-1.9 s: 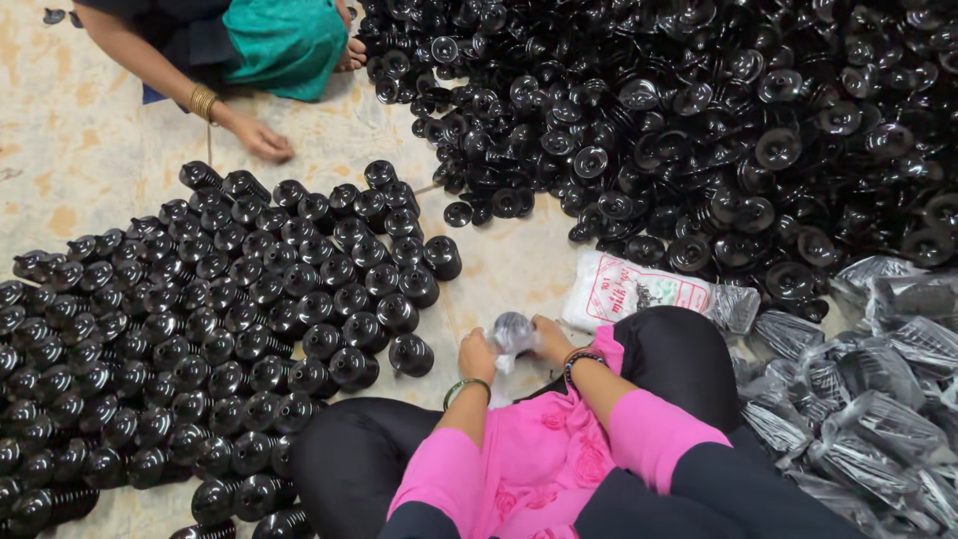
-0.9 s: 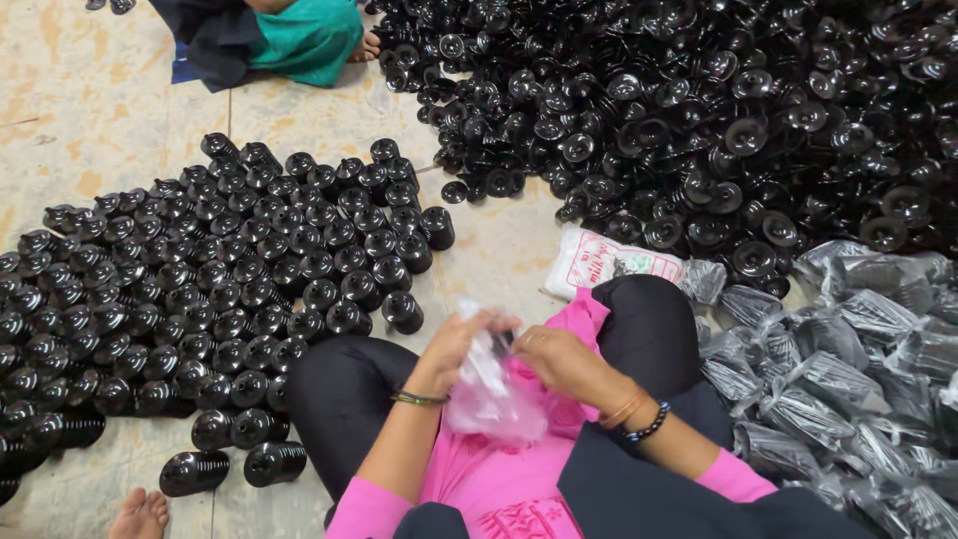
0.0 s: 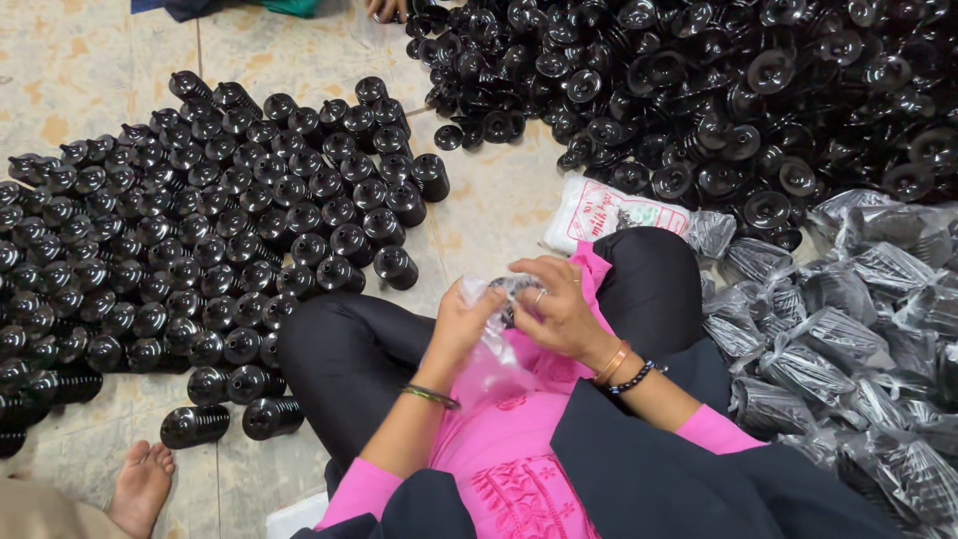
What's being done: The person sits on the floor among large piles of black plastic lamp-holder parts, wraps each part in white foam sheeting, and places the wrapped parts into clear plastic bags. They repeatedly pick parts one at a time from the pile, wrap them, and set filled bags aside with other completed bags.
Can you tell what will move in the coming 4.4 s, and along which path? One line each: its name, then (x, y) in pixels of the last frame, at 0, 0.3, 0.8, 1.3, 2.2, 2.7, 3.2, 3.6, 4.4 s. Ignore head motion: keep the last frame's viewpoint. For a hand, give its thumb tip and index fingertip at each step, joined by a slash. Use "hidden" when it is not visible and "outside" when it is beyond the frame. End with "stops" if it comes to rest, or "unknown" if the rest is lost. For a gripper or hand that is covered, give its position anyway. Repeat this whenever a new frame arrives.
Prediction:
stack of black plastic parts: (516, 304) (523, 336) (514, 307) (500, 296) (523, 335) (523, 339) (525, 331) (523, 320) hidden
clear plastic bag: (512, 296) (519, 327) (511, 304) (500, 296) (519, 327) (521, 333) (523, 327) (523, 319) hidden
bunch of clear plastic bags: (488, 356) (429, 329) (499, 359) (483, 334) (491, 367) (498, 367) (501, 365) (495, 374) (491, 377)
left hand: (501, 291)/(493, 291) (503, 317)/(503, 301) (502, 299)/(501, 296) (480, 297)/(467, 300) (515, 325)/(509, 324) (517, 325)/(512, 318) (505, 313)/(504, 313) (504, 313)/(491, 313) (491, 299)/(501, 307)
right hand: (521, 305)/(527, 302) (521, 297)/(521, 299) (515, 312)/(511, 290) (540, 288)/(545, 286) (521, 326)/(519, 324) (527, 322)/(529, 322) (527, 326)/(525, 318) (547, 308)/(551, 305) (523, 242)/(523, 216)

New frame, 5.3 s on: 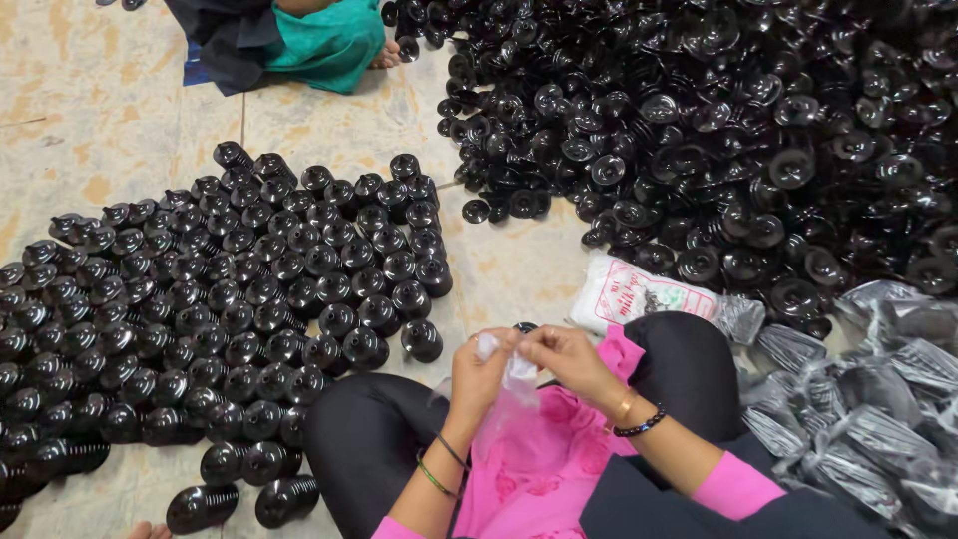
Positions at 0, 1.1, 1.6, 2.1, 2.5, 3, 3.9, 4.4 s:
stack of black plastic parts: (525, 329) (525, 329) (525, 329) (515, 341) (512, 351) (522, 335) (544, 396) (546, 427)
clear plastic bag: hidden (515, 406) (523, 454) (513, 347) (511, 352) (517, 335) (538, 386) (539, 414)
bunch of clear plastic bags: (506, 398) (503, 437) (475, 487) (506, 392) (506, 400) (513, 395) (501, 446) (499, 424)
left hand: (511, 337)/(513, 334) (506, 364)/(514, 383) (488, 432)/(488, 441) (505, 333)/(498, 337) (490, 347)/(486, 347) (486, 302)/(493, 302) (532, 373)/(538, 376) (529, 385)/(518, 390)
right hand: (527, 349)/(520, 347) (533, 357)/(535, 368) (569, 434)/(568, 437) (521, 333)/(525, 336) (522, 352)/(522, 350) (521, 322)/(518, 312) (545, 369)/(547, 363) (533, 396)/(534, 390)

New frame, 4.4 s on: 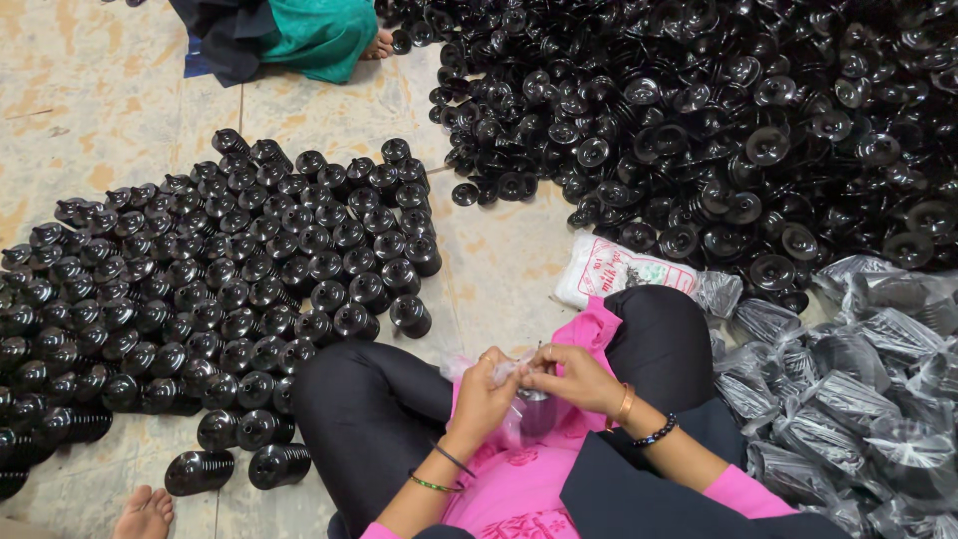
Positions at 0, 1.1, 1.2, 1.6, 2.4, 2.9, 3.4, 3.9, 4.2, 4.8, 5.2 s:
stack of black plastic parts: (536, 406) (530, 384) (535, 384) (531, 383) (524, 364) (542, 381) (539, 385) (537, 393) (548, 387) (540, 384) (563, 357)
clear plastic bag: (533, 398) (530, 381) (533, 381) (530, 379) (525, 365) (543, 381) (538, 383) (536, 391) (547, 385) (539, 381) (568, 356)
bunch of clear plastic bags: (494, 407) (517, 420) (521, 421) (518, 423) (506, 421) (522, 379) (514, 385) (497, 418) (505, 356) (521, 414) (504, 412)
left hand: (524, 369)/(513, 375) (529, 372)/(528, 364) (525, 367)/(521, 362) (521, 366)/(518, 367) (512, 364)/(510, 374) (530, 376)/(526, 375) (524, 375)/(525, 372) (533, 369)/(525, 366) (530, 388)/(539, 371) (532, 363)/(527, 364) (510, 342)/(513, 347)
right hand: (527, 381)/(528, 375) (531, 379)/(532, 365) (535, 380)/(529, 358) (529, 371)/(532, 364) (548, 381)/(554, 375) (547, 350)/(541, 352) (537, 372)/(534, 367) (541, 377)/(540, 372) (551, 369)/(551, 368) (546, 365)/(549, 362) (606, 333)/(599, 339)

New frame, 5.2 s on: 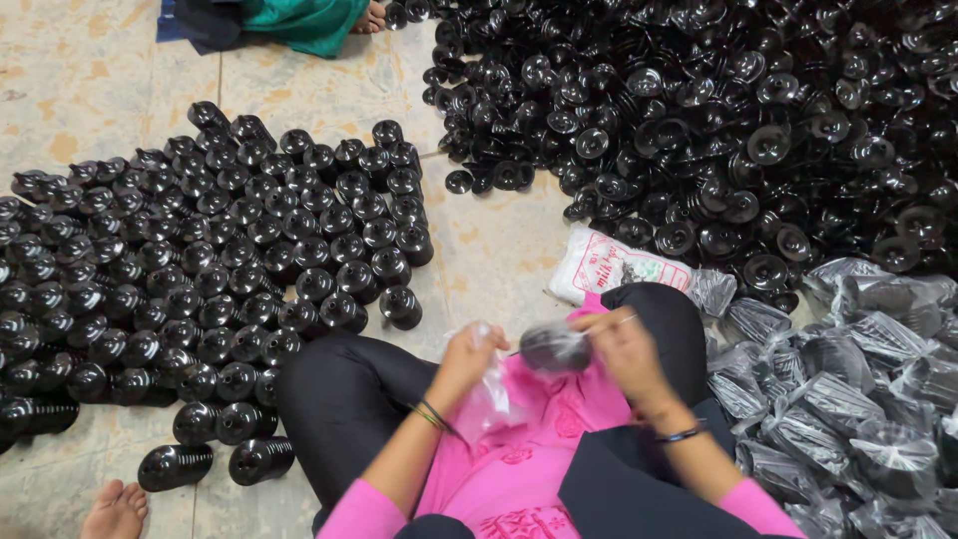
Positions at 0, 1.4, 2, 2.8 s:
bunch of clear plastic bags: (491, 401) (506, 428) (496, 340) (494, 367)
stack of black plastic parts: (407, 211) (505, 280) (505, 293) (505, 293)
left hand: (498, 331)/(501, 336) (502, 344)/(511, 350) (464, 293)/(473, 283) (489, 316)/(485, 309)
right hand: (596, 325)/(588, 330) (498, 288)/(497, 263) (500, 326)/(501, 321) (509, 312)/(504, 311)

